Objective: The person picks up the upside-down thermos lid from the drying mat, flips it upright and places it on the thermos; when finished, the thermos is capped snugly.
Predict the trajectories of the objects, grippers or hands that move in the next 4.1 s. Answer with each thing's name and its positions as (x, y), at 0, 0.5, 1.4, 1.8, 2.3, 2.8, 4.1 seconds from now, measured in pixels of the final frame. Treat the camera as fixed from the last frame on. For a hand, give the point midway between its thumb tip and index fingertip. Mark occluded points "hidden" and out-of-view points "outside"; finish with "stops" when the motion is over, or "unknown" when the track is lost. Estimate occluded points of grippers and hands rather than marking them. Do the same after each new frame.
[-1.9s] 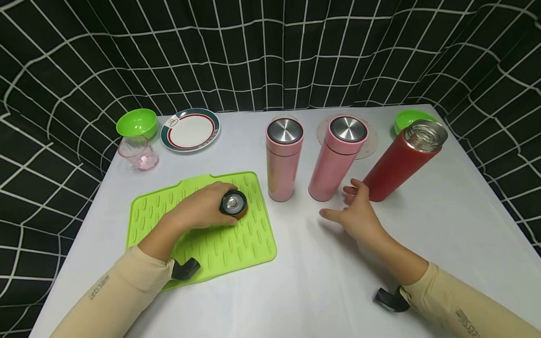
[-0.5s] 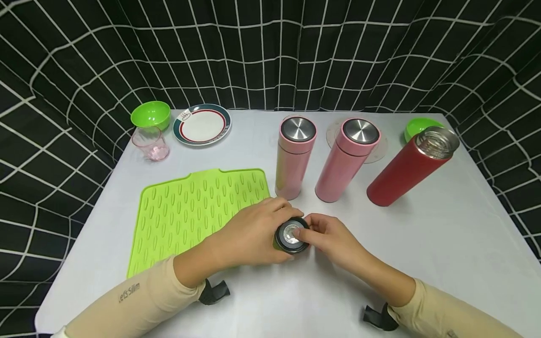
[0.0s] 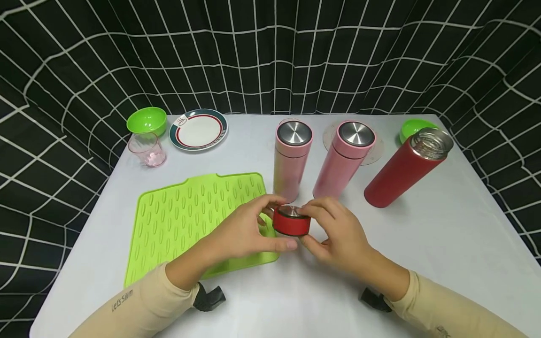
red thermos lid with steel top: (292, 221) (288, 225) (274, 219) (275, 213) (316, 189) (335, 200) (333, 201)
red thermos body: (407, 169) (407, 169) (407, 171) (389, 196) (322, 228) stops
left hand: (298, 224) (298, 230) (283, 225) (283, 218) (322, 196) (341, 204) (342, 205)
right hand: (304, 221) (303, 228) (390, 180) (371, 209) (314, 236) (311, 238) (310, 241)

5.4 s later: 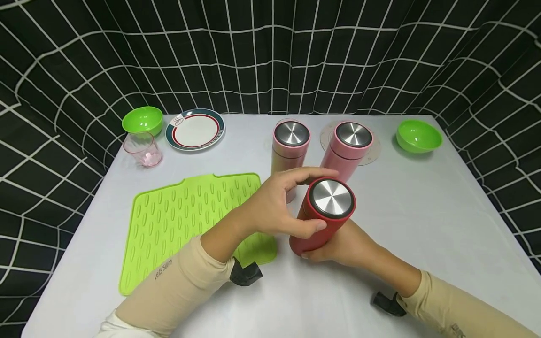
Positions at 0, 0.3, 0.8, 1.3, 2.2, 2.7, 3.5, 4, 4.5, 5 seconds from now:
red thermos lid with steel top: (330, 201) (329, 202) (331, 201) (331, 202) (332, 202) (332, 203) (332, 202) (333, 204) (407, 186) (425, 144)
red thermos body: (316, 227) (316, 228) (316, 227) (317, 229) (316, 228) (317, 228) (316, 230) (316, 231) (377, 211) (395, 175)
left hand: (338, 202) (340, 206) (338, 204) (344, 205) (343, 209) (347, 205) (346, 209) (346, 208) (293, 226) (269, 248)
right hand: (308, 241) (308, 239) (308, 237) (310, 238) (311, 240) (309, 242) (310, 240) (312, 243) (362, 225) (382, 188)

